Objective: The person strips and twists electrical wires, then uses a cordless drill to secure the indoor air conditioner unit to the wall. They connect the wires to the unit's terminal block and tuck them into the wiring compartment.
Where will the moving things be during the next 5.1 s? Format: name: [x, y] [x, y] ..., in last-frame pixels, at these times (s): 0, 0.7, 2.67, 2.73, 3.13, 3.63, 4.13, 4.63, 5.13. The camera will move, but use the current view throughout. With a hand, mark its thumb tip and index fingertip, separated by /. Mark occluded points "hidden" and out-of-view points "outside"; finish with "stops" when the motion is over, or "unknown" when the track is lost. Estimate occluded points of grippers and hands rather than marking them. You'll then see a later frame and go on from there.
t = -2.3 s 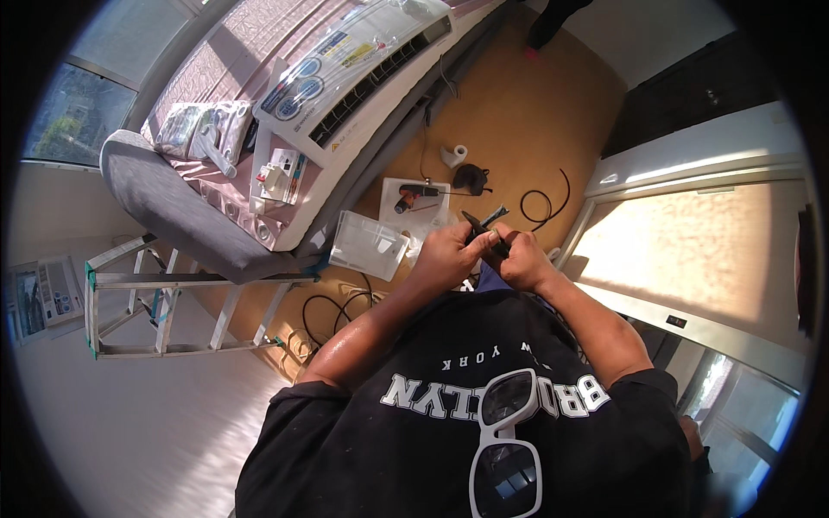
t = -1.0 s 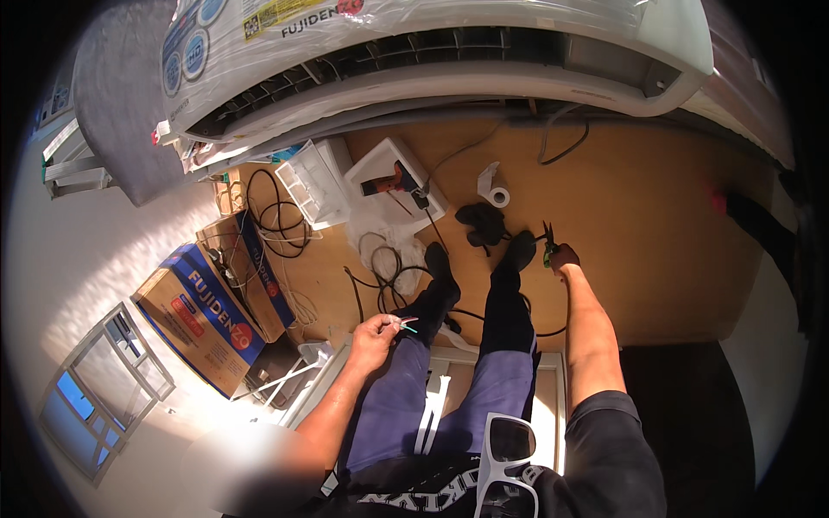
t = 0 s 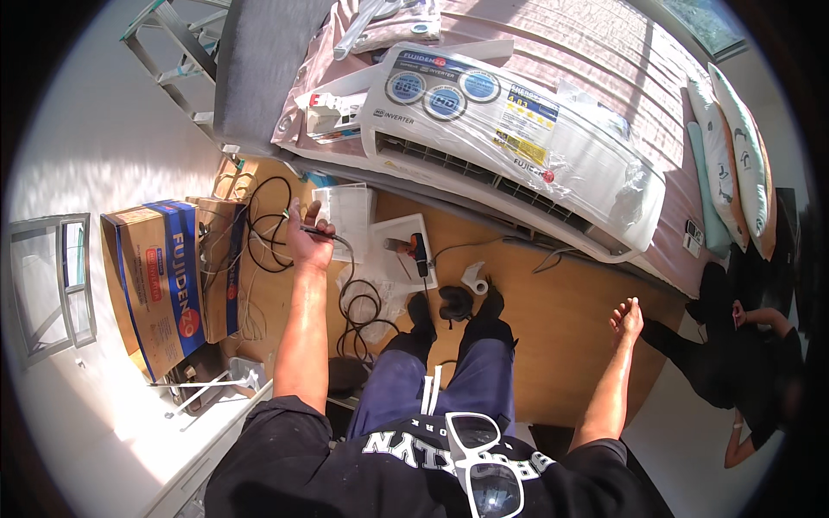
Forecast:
black electrical cable with colored wire ends: [315, 231] [341, 232] [345, 278] [348, 292] [360, 328] [458, 361] [471, 394] [466, 394] [421, 314]
blue and orange cordless drill: [409, 249] [409, 249] [409, 249] [409, 249] [409, 249] [409, 249] [409, 249] [405, 252] [415, 338]
white indoor air conditioner unit with hinged front panel: [508, 145] [513, 153] [522, 155] stops
left hand: [288, 210]/[302, 199] [352, 113]/[348, 124] [352, 254]/[359, 258] [360, 287]/[367, 293] [371, 345]/[370, 347] [463, 378]/[460, 378] [424, 375]/[419, 380] [409, 370]/[407, 378] [425, 358]/[409, 338]
right hand: [635, 297]/[627, 299] [647, 234]/[636, 242] [653, 250]/[647, 248] [642, 260]/[637, 256] [590, 259]/[586, 261] [524, 265]/[524, 267] [412, 252]/[416, 234] [416, 252]/[413, 240] [484, 383]/[479, 369]

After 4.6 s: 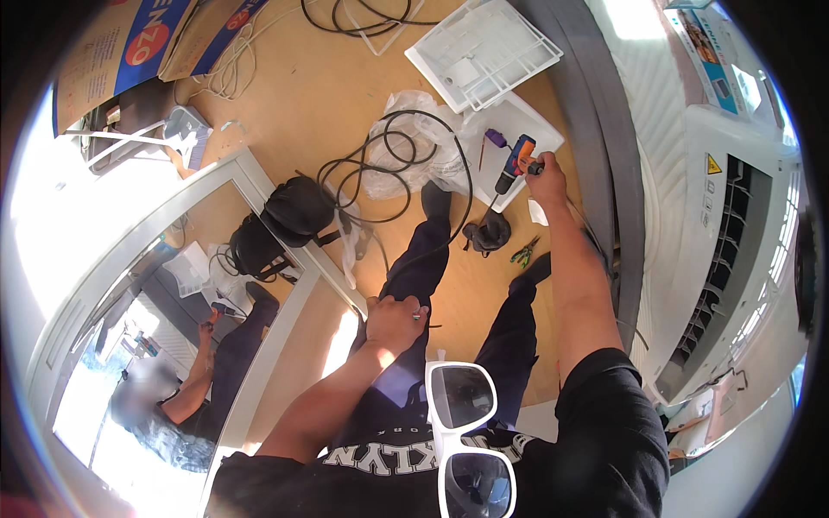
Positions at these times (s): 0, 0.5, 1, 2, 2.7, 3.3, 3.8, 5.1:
black electrical cable with colored wire ends: [414, 315] [452, 216] [385, 174] [385, 174] [385, 174] [385, 174] [385, 174] [600, 385]
blue and orange cordless drill: [521, 159] [582, 434] [599, 494] [685, 467] [703, 468] [686, 477] [642, 437] hidden
left hand: [423, 308]/[412, 314] [530, 409]/[532, 371] [583, 494]/[612, 475] [671, 386]/[687, 363] [687, 380]/[693, 366] [682, 369]/[681, 360] [690, 382]/[689, 373] [608, 385]/[593, 387]
right hand: [530, 172]/[540, 158] [581, 501]/[603, 508] [583, 498]/[592, 489] [675, 467]/[678, 462] [693, 468]/[698, 462] [673, 478]/[678, 473] [628, 438]/[652, 428] [681, 376]/[692, 369]

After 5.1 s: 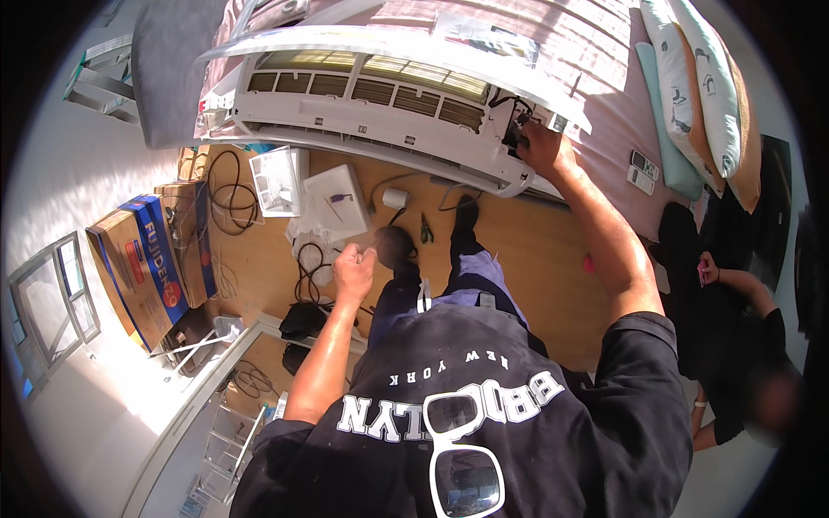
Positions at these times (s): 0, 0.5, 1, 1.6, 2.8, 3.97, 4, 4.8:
black electrical cable with colored wire ends: [352, 255] [374, 250] [378, 251] [390, 251] [402, 262] [400, 309] [399, 306] [385, 300]
left hand: [373, 248]/[366, 260] [394, 245]/[392, 246] [398, 247]/[395, 248] [408, 246]/[404, 247] [380, 232]/[394, 231] [354, 261]/[354, 259] [357, 261]/[358, 259] [408, 297]/[414, 298]
right hand: [523, 148]/[527, 129] [519, 145]/[516, 122] [518, 146]/[500, 132] [508, 145]/[505, 135] [480, 254]/[473, 231] [415, 305]/[419, 306] [414, 303]/[418, 305] [431, 223]/[442, 217]

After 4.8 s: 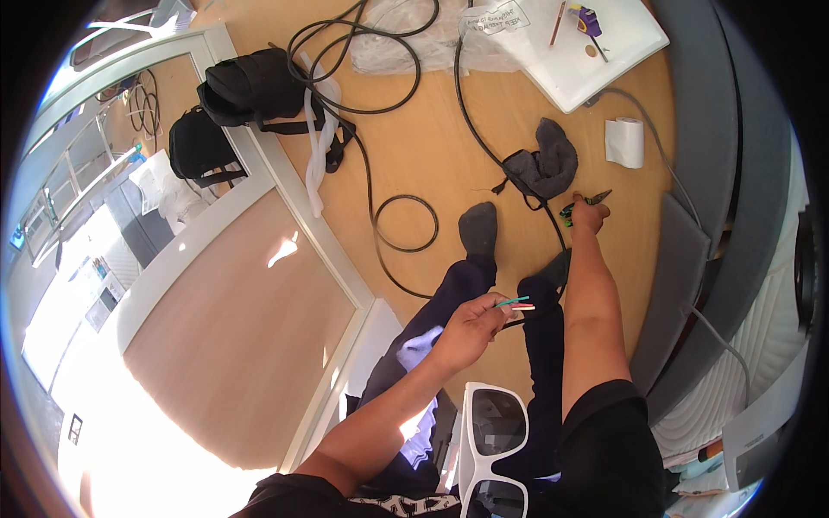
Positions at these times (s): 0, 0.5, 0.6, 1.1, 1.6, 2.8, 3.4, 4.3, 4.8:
green-handled needle-nose pliers: [583, 206] [566, 326] [553, 433] hidden hidden hidden hidden hidden hidden
black electrical cable with colored wire ends: [500, 307] [371, 381] [292, 511] hidden hidden hidden hidden hidden hidden
left hand: [505, 306]/[509, 317] [380, 386]/[395, 377] outside unknown
right hand: [579, 196]/[592, 206] [565, 333]/[565, 326] [561, 439]/[560, 433] unknown

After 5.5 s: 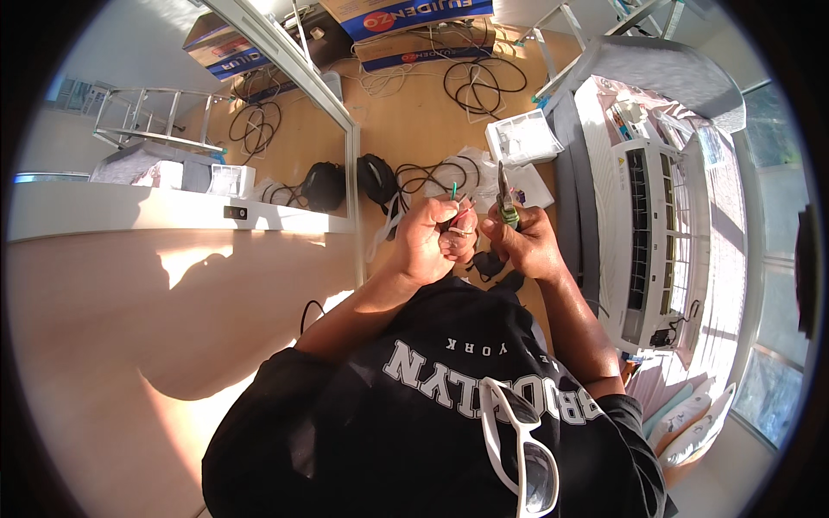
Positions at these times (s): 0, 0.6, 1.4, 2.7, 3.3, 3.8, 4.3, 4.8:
green-handled needle-nose pliers: [508, 208] [493, 227] [494, 218] [494, 246] [498, 240] [501, 247] [518, 206] [518, 206]
black electrical cable with colored wire ends: [455, 203] [459, 229] [441, 230] [466, 243] [475, 241] [453, 260] [454, 257] [485, 197]
left hand: [448, 203]/[453, 230] [460, 232]/[471, 244] [438, 216]/[436, 248] [468, 244]/[473, 249] [469, 221]/[462, 242] [450, 254]/[454, 257] [449, 250]/[453, 256] [487, 190]/[490, 208]
right hand: [483, 222]/[493, 239] [482, 250]/[504, 244] [474, 241]/[488, 255] [484, 277]/[488, 262] [486, 253]/[492, 281] [501, 241]/[497, 249] [499, 225]/[504, 228] [510, 199]/[506, 179]

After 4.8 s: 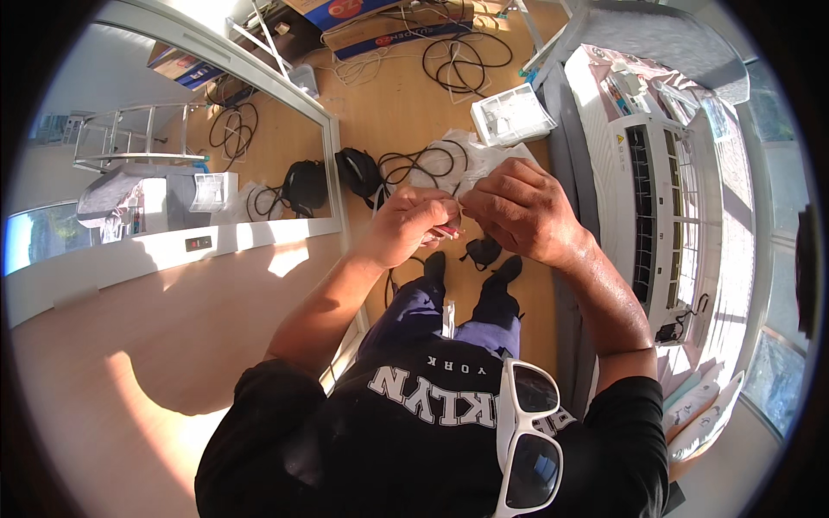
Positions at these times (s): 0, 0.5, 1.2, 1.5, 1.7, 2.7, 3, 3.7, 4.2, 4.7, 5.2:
black electrical cable with colored wire ends: [446, 214] [414, 265] [437, 275] [427, 274] [418, 277] [446, 281] [474, 289] [458, 283] [469, 303] [454, 293] [445, 287]
left hand: [447, 205]/[454, 224] [426, 276]/[423, 273] [447, 288]/[443, 271] [429, 286]/[430, 272] [419, 280]/[415, 277] [459, 295]/[454, 289] [484, 299]/[477, 290] [466, 285]/[468, 291] [477, 306]/[471, 303] [467, 304]/[459, 299] [462, 302]/[456, 296]
right hand: [478, 212]/[467, 192] [465, 285]/[464, 276] [474, 284]/[482, 278] [446, 291]/[443, 282] [445, 284]/[449, 279] [492, 302]/[499, 303] [517, 292]/[504, 297] [470, 327]/[476, 314] [488, 315]/[495, 314] [486, 305]/[483, 318] [484, 308]/[486, 307]

